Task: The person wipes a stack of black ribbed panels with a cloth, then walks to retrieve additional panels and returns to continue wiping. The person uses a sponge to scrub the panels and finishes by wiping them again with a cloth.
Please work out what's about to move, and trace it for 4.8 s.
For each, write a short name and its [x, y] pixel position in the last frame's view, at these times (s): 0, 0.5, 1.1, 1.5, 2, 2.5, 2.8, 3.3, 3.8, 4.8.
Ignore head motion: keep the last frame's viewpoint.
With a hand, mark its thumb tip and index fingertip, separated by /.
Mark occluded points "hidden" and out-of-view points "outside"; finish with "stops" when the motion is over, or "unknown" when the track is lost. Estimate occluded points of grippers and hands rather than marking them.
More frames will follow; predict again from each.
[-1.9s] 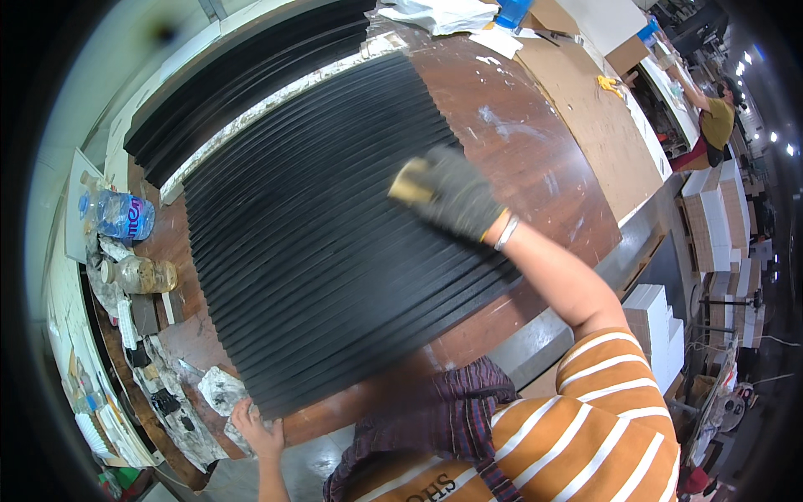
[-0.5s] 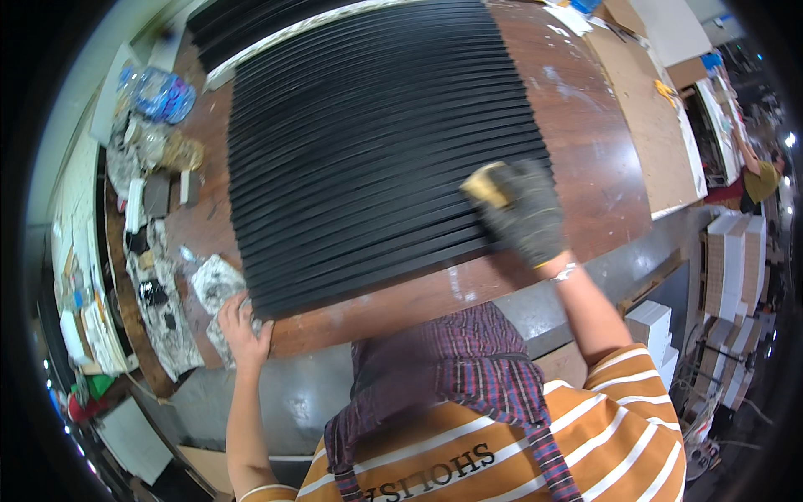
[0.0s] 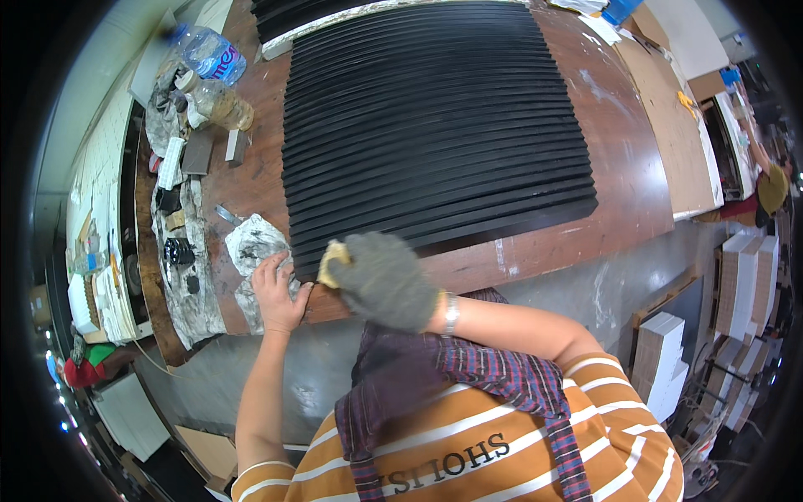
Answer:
yellow sponge: [334, 264] [449, 201] [477, 187] [313, 156] [353, 99] [320, 73] [306, 69] [296, 76] [310, 74] [339, 34]
left hand: [306, 285]/[292, 267] [317, 279]/[301, 262] [323, 277]/[306, 260] [326, 281]/[309, 264] [328, 288]/[310, 272] [331, 294]/[314, 279] [331, 295]/[313, 279] [332, 295]/[313, 279] [332, 298]/[313, 281] [333, 302]/[315, 285]
right hand: [348, 283]/[344, 261] [429, 219]/[441, 198] [466, 202]/[483, 182] [320, 171]/[322, 150] [340, 121]/[349, 98] [313, 96]/[316, 80] [309, 81]/[303, 71] [309, 84]/[294, 83] [316, 74]/[317, 60] [318, 41]/[337, 33]

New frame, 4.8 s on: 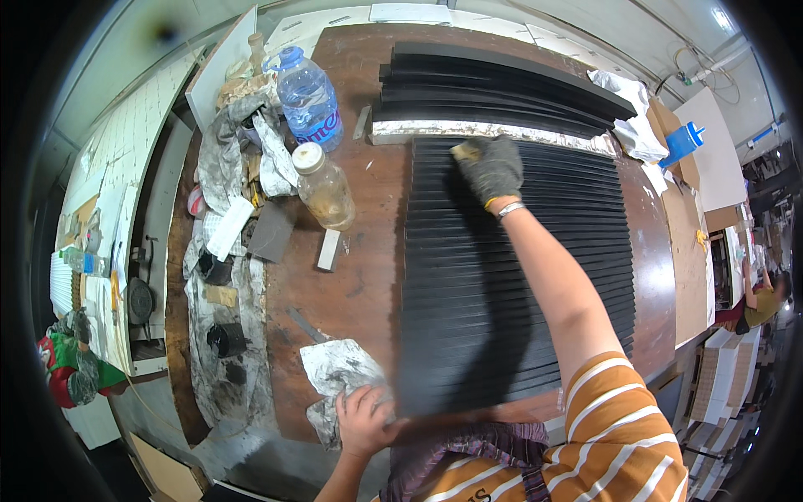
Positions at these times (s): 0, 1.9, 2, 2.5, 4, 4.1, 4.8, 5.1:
yellow sponge: [465, 153] [604, 183] [605, 182] [550, 149] [614, 164] [556, 159] [469, 175] [557, 178]
left hand: [403, 420]/[390, 405] [391, 421]/[380, 405] [390, 421]/[380, 405] [379, 419]/[369, 397] [352, 428]/[342, 400] [349, 427]/[340, 399] [377, 423]/[359, 408] [380, 422]/[364, 406]
right hand: [444, 154]/[460, 147] [583, 168]/[588, 170] [597, 169]/[602, 172] [546, 144]/[552, 146] [611, 161]/[616, 165] [556, 159]/[561, 155] [470, 193]/[473, 175] [557, 179]/[563, 175]

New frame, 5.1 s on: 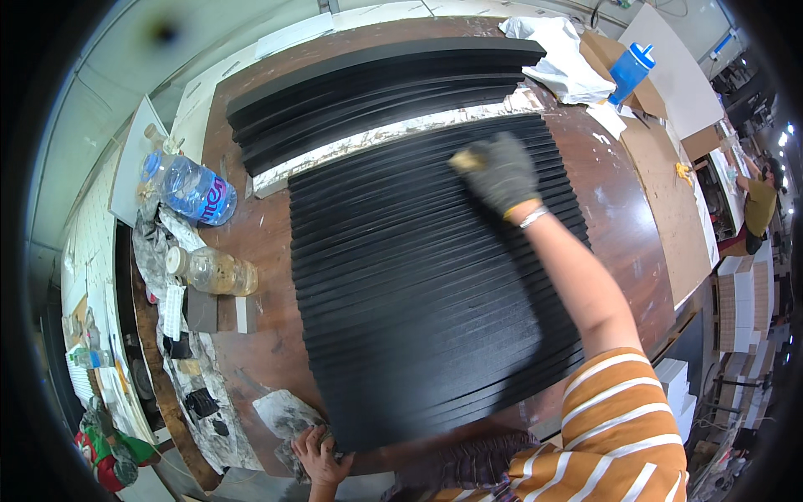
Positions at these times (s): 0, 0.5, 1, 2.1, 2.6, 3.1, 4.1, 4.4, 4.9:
yellow sponge: [465, 162] [317, 247] [352, 221] [507, 173] [426, 193] [537, 150] [536, 124] [510, 128] [536, 127]
left hand: [352, 450]/[331, 439] [352, 446]/[331, 436] [355, 446]/[338, 437] [344, 444]/[330, 433] [337, 446]/[316, 432] [331, 448]/[312, 434] stops
right hand: [464, 164]/[474, 156] [323, 257]/[329, 246] [375, 227]/[359, 210] [510, 181]/[507, 164] [443, 203]/[434, 189] [539, 159]/[540, 148] [543, 127]/[546, 119] [517, 136]/[515, 120] [540, 131]/[540, 121]

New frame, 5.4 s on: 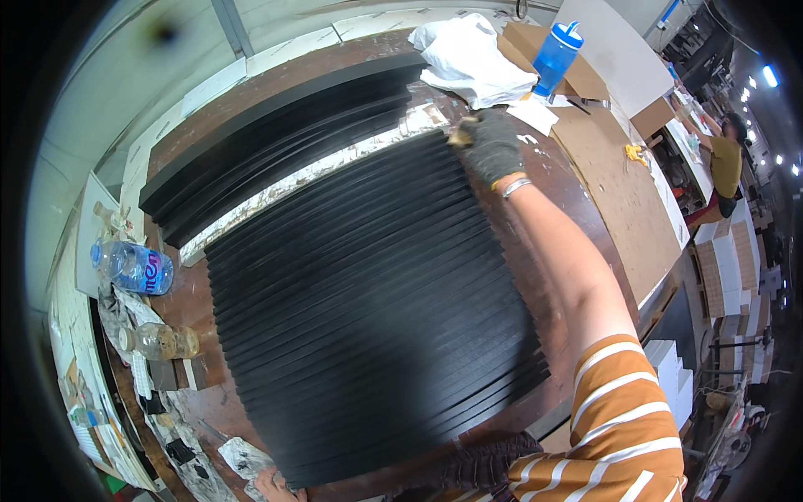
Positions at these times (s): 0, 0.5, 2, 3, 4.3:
yellow sponge: [460, 134] [350, 203] [489, 165] [504, 198] [514, 228]
right hand: [464, 135]/[462, 125] [363, 213]/[352, 202] [493, 171]/[494, 162] [499, 210]/[506, 192] [517, 239]/[524, 219]

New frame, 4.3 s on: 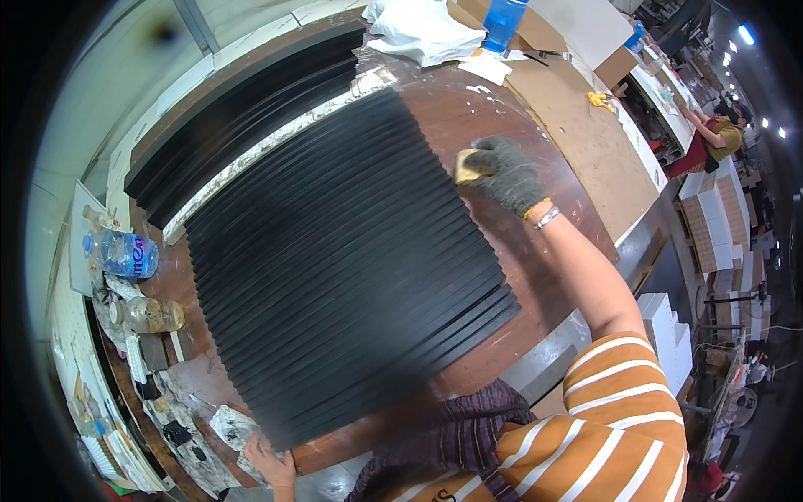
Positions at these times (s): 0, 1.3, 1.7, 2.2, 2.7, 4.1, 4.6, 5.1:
yellow sponge: [468, 167] [498, 184] [499, 201] [430, 244] [433, 295] [384, 299] [344, 324] [276, 369]
left hand: [286, 449]/[264, 437] [284, 449]/[265, 437] [282, 450]/[265, 437] [283, 449]/[266, 439] [263, 449]/[236, 428] [370, 327]/[384, 310] [337, 355]/[346, 335] [279, 385]/[282, 367]
right hand: [472, 177]/[477, 158] [492, 202]/[489, 187] [500, 217]/[494, 200] [445, 251]/[440, 246] [436, 323]/[422, 286] [504, 328]/[505, 271] [504, 321]/[504, 275] [503, 321]/[502, 277]

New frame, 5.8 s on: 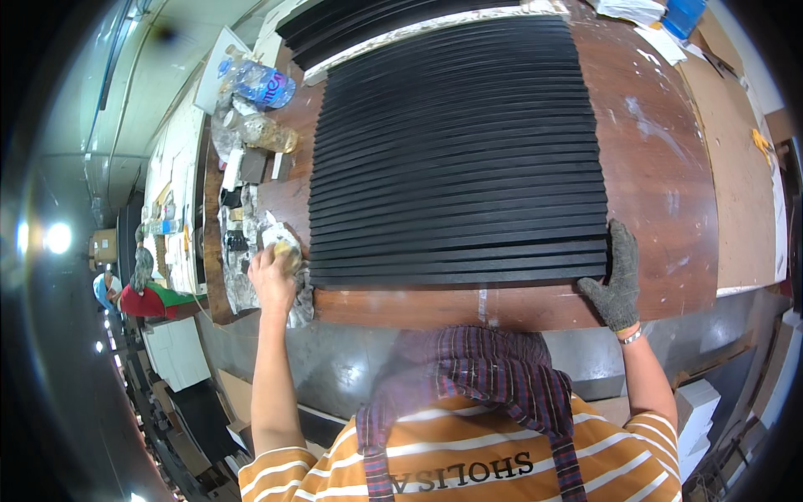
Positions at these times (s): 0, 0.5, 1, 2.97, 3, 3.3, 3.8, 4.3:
yellow sponge: [284, 255] [288, 218] [302, 130] [397, 34] [416, 33] [386, 56] [459, 24] [523, 28]
left hand: [285, 271]/[289, 253] [287, 236]/[292, 218] [302, 147]/[311, 128] [383, 54]/[395, 38] [404, 50]/[418, 33] [372, 69]/[388, 53] [446, 32]/[461, 22] [512, 33]/[526, 29]
right hand: [575, 280]/[610, 226] [585, 250]/[608, 219] [588, 253]/[614, 227] [589, 271]/[618, 247] [589, 271]/[618, 247] [586, 270]/[616, 244] [575, 270]/[606, 239] [569, 269]/[601, 239]

